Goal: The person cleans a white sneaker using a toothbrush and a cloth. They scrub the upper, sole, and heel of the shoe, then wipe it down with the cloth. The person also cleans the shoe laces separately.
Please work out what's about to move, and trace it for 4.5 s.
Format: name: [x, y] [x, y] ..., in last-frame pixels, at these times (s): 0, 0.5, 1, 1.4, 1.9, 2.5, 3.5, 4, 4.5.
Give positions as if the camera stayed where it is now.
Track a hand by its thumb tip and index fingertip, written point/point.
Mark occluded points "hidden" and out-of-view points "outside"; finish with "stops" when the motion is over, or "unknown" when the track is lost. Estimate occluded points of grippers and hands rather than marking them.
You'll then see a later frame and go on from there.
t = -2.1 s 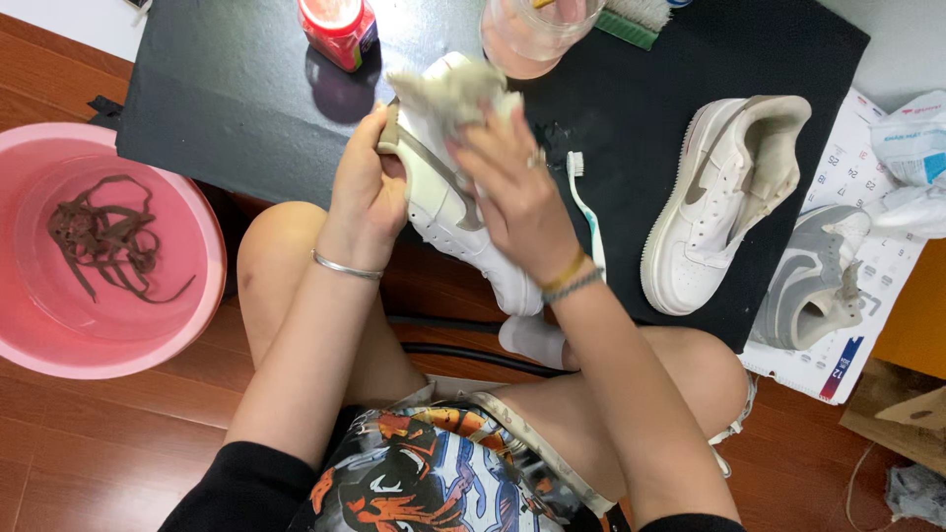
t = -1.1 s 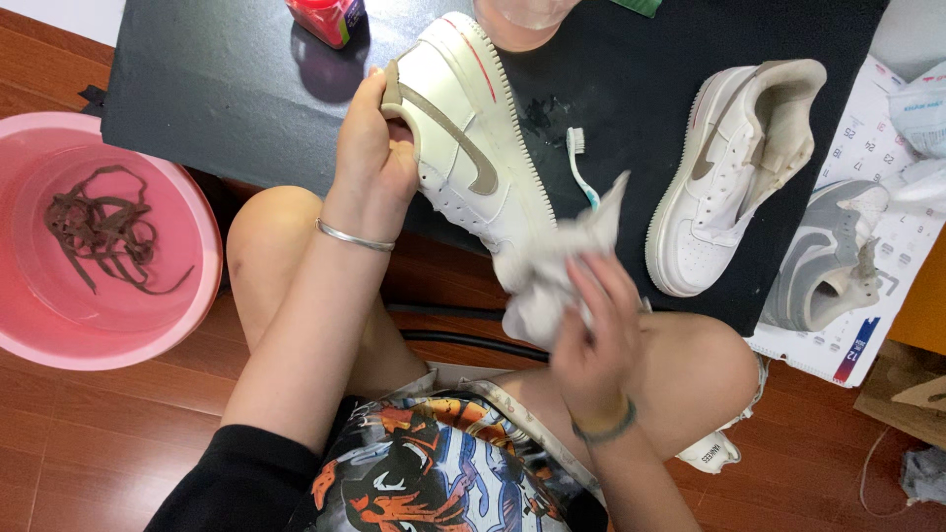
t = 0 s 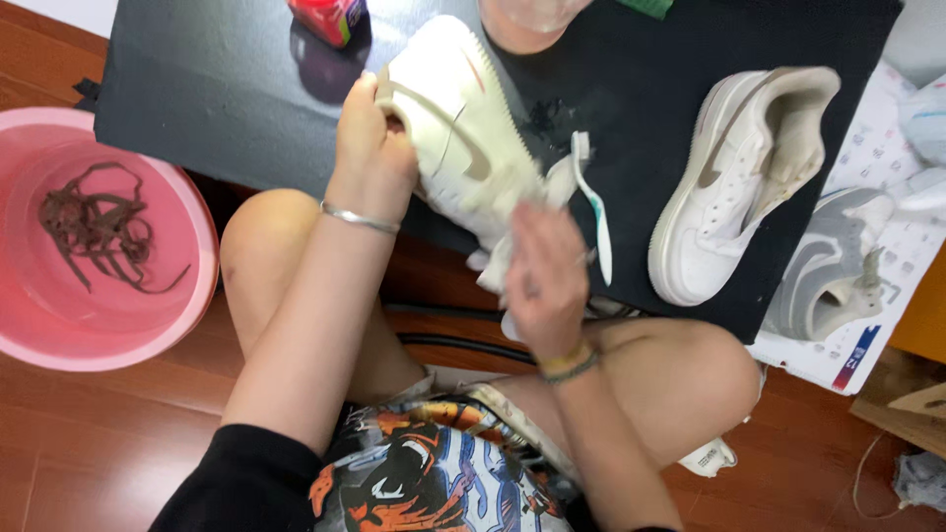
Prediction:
white sneaker with brown swoosh: [458, 130] [487, 151] [607, 189] [744, 185] [547, 185] [367, 210] [395, 228] [425, 187] [547, 169]
white sneaker with brown swoosh: [739, 180] [739, 180] [757, 187] [712, 84] [751, 141] [759, 146] stops
white cleaning cloth: [510, 214] [542, 324] [720, 308] [720, 308] [720, 308] [720, 308] [506, 119] [534, 189] [556, 244]
left hand: [372, 70]/[410, 59] [398, 59]/[428, 47] [649, 351]/[640, 307] [613, 299]/[645, 294] [456, 286]/[495, 277] [304, 330]/[305, 309] [319, 322]/[323, 244] [339, 280]/[347, 201] [457, 256]/[484, 215]
right hand: [527, 257]/[521, 217] [556, 351]/[548, 333] [664, 283]/[732, 260] [689, 256]/[771, 234] [716, 228]/[801, 225] [755, 225]/[811, 218] [517, 192]/[495, 158] [488, 218]/[484, 198] [580, 231]/[581, 193]

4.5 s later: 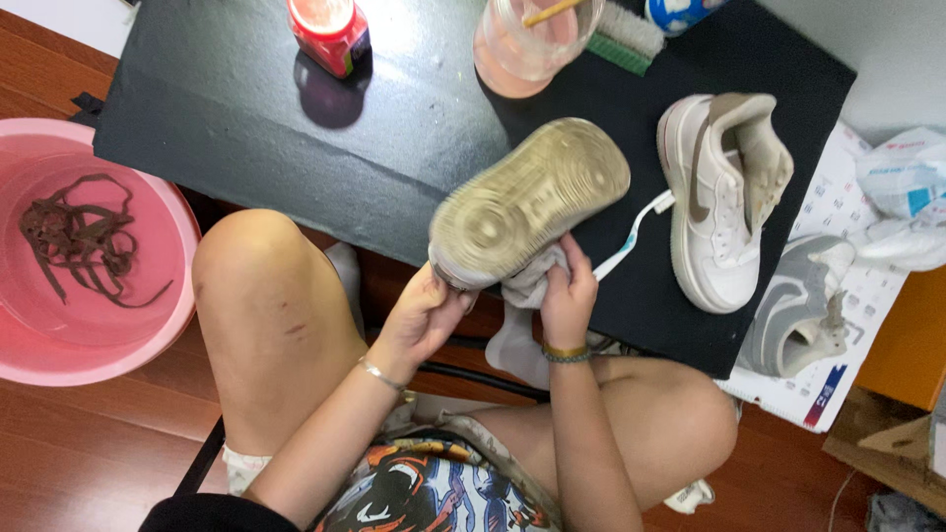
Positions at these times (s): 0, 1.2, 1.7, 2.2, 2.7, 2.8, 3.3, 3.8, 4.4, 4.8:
white sneaker with brown swoosh: [528, 204] [478, 188] [463, 187] [456, 186] [456, 202] [458, 198] [466, 215] [446, 201] stops
white cleaning cloth: [535, 275] [602, 202] [602, 202] [591, 212] [425, 334] [435, 305] [458, 298] [433, 320] [433, 249] [441, 266]
white and teal toothbrush: [631, 239] [631, 239] [662, 261] [592, 256] outside hidden [456, 393] outside [450, 291] [263, 445]
left hand: [441, 281]/[468, 245] [450, 259]/[373, 217] [344, 212]/[340, 210] [370, 264]/[356, 238] [418, 370]/[423, 288] [412, 327]/[411, 293] [379, 289]/[394, 288] [388, 330]/[385, 278] [371, 247]/[338, 236] [386, 256]/[360, 234]
right hand: [558, 264]/[559, 229] [601, 251]/[646, 237] [673, 272]/[684, 271] [605, 237]/[618, 237] [468, 322]/[477, 327] [474, 310]/[489, 327] [541, 262]/[548, 291] [470, 326]/[497, 360] [521, 252]/[522, 253] [545, 288]/[560, 311]

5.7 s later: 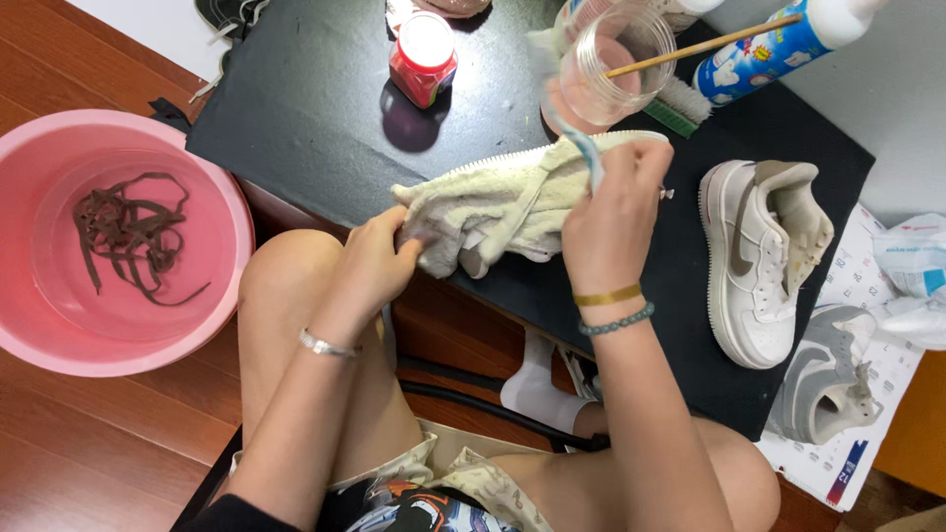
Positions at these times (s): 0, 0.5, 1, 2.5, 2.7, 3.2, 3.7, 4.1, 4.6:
white sneaker with brown swoosh: [547, 185] [541, 186] [565, 212] [564, 193] [570, 185] [584, 182] [584, 181] [582, 186] [584, 189]
white cleaning cloth: [491, 211] [476, 212] [499, 255] [527, 264] [529, 256] [531, 259] stops
white and teal toothbrush: [579, 142] [579, 145] [618, 225] [625, 69] [653, 77] [680, 112] [685, 123] [678, 133] [652, 197]
left hand: [431, 234]/[417, 220] [385, 189]/[353, 171] [515, 266]/[460, 195] [518, 254]/[488, 153] [517, 237]/[496, 137] [531, 240]/[507, 140] stops
right hand: [601, 190]/[611, 168] [567, 184]/[600, 174] [576, 252]/[615, 244] [655, 85]/[655, 72] [675, 102]/[684, 92] [697, 156]/[707, 144] [688, 175]/[700, 161] [682, 179]/[697, 169] [654, 250]/[654, 226]

